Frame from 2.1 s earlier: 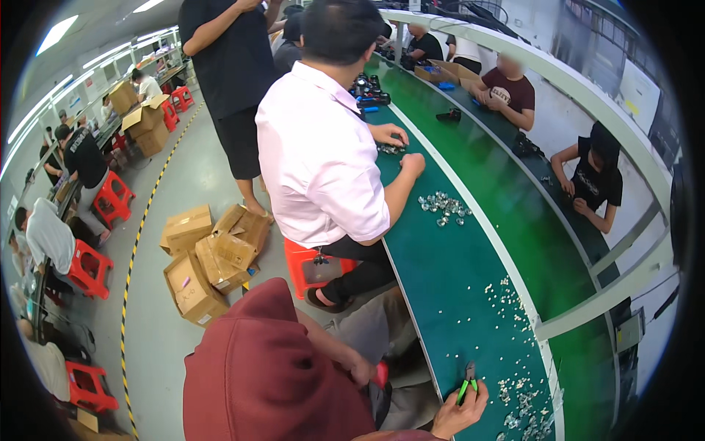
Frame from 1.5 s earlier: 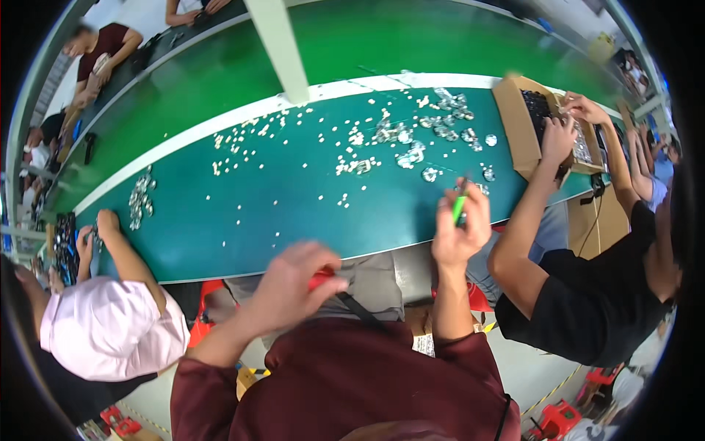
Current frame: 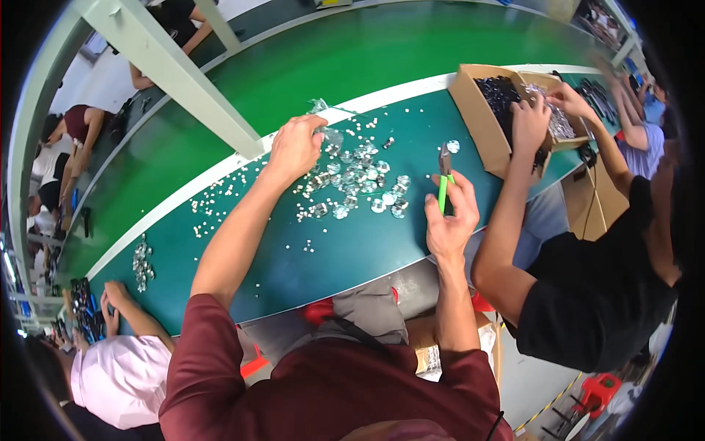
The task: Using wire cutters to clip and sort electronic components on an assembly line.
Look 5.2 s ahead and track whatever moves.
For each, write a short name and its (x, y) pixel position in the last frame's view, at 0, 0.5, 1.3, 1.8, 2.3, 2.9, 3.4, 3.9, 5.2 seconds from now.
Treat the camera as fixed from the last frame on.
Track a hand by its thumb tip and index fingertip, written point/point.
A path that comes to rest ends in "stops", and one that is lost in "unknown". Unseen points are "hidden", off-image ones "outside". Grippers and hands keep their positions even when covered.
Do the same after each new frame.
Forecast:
green-handled wire cutters: (445, 176) (439, 177) (436, 183) (456, 173) (413, 171) (353, 171) (248, 278) hidden hidden
crumpled clear plastic scrap: (323, 119) (270, 89) stops
left hand: (320, 134)/(325, 122) (312, 116)/(317, 95) (346, 96)/(347, 81) (425, 176)/(425, 172) (332, 177)/(333, 173) (250, 276)/(244, 268) (252, 298)/(254, 298) (225, 269)/(223, 267) (210, 278)/(213, 270)
right hand: (434, 198)/(437, 178) (419, 193)/(424, 178) (417, 194)/(422, 181) (433, 184)/(443, 170) (414, 175)/(430, 157) (343, 184)/(354, 159) (256, 300)/(248, 285) (224, 279)/(224, 260) (199, 237)/(204, 224)

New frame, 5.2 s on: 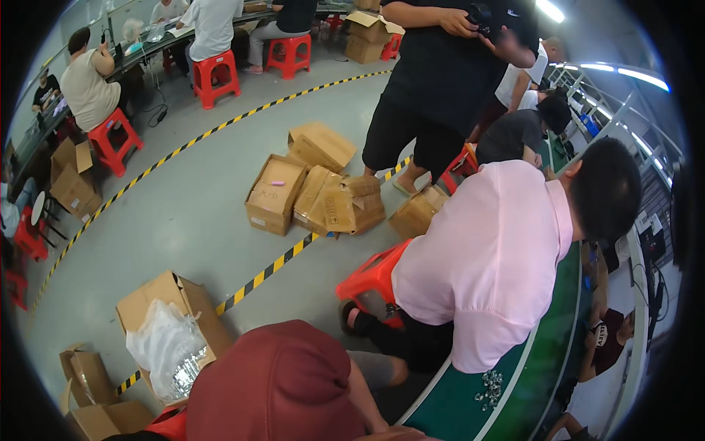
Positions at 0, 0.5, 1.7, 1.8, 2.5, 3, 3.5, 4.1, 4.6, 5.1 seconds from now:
small round circuit board: hidden hidden (407, 433) (400, 439) outside outside outside outside stops
left hand: outside outside (401, 436)/(417, 430) outside/(411, 437) outside outside outside outside outside outside
right hand: outside outside (308, 437)/outside outside outside outside outside outside stops

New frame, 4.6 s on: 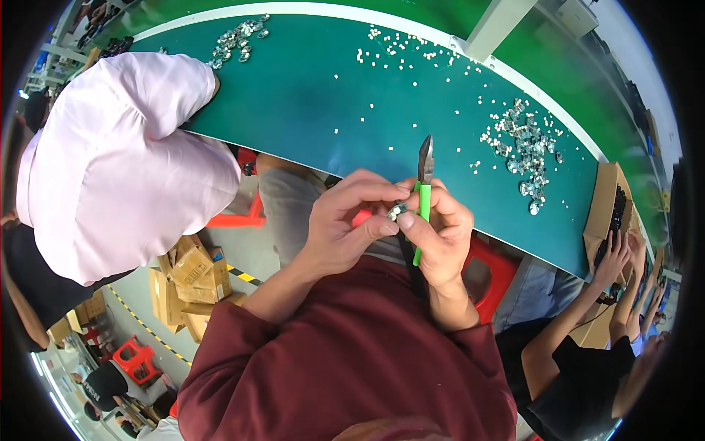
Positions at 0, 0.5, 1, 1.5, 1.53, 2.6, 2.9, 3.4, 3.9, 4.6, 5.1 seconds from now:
green-handled wire cutters: (425, 187) (420, 208) (398, 207) (464, 132) (463, 136) (401, 210) (402, 211) (404, 213) (403, 221) (378, 220) (391, 222)
small round circuit board: (398, 211) (390, 215) (377, 199) (365, 184) (364, 185) (344, 180) (352, 185) (354, 189) (356, 195) (333, 195) (349, 197)
left hand: (397, 226)/(399, 191) (392, 231)/(386, 207) (376, 227)/(366, 202) (358, 182)/(359, 167) (358, 184)/(358, 169) (331, 189)/(339, 164) (348, 203)/(349, 170) (352, 206)/(353, 173) (359, 211)/(360, 175) (346, 212)/(344, 180) (350, 206)/(352, 182)
right hand: (401, 216)/(400, 209) (394, 218)/(403, 208) (382, 214)/(405, 212) (440, 154)/(444, 141) (434, 161)/(438, 149) (404, 230)/(403, 212) (411, 233)/(407, 213) (419, 233)/(411, 213) (410, 235)/(409, 226) (394, 244)/(394, 229) (401, 240)/(400, 228)

